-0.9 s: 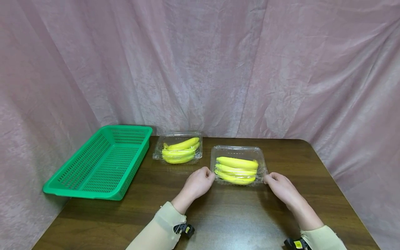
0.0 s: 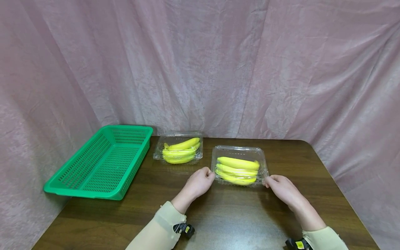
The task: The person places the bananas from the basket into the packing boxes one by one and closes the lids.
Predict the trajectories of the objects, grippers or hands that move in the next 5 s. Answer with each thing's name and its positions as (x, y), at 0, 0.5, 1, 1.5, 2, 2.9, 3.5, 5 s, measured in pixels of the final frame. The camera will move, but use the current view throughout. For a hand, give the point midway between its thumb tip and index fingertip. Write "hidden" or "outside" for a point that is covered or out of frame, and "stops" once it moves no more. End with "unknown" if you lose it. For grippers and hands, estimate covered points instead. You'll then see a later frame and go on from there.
left hand: (209, 176) (209, 177) (208, 176) (209, 175) (209, 173) (214, 166) (221, 172) (224, 176)
right hand: (263, 182) (262, 182) (262, 182) (262, 179) (264, 173) (259, 173) (253, 178) (248, 179)

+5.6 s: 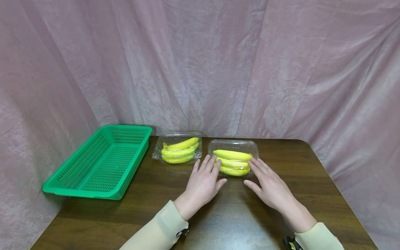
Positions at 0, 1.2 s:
clear plastic box of bananas: (233, 158) (229, 150)
left hand: (221, 170) (218, 160)
right hand: (245, 172) (240, 162)

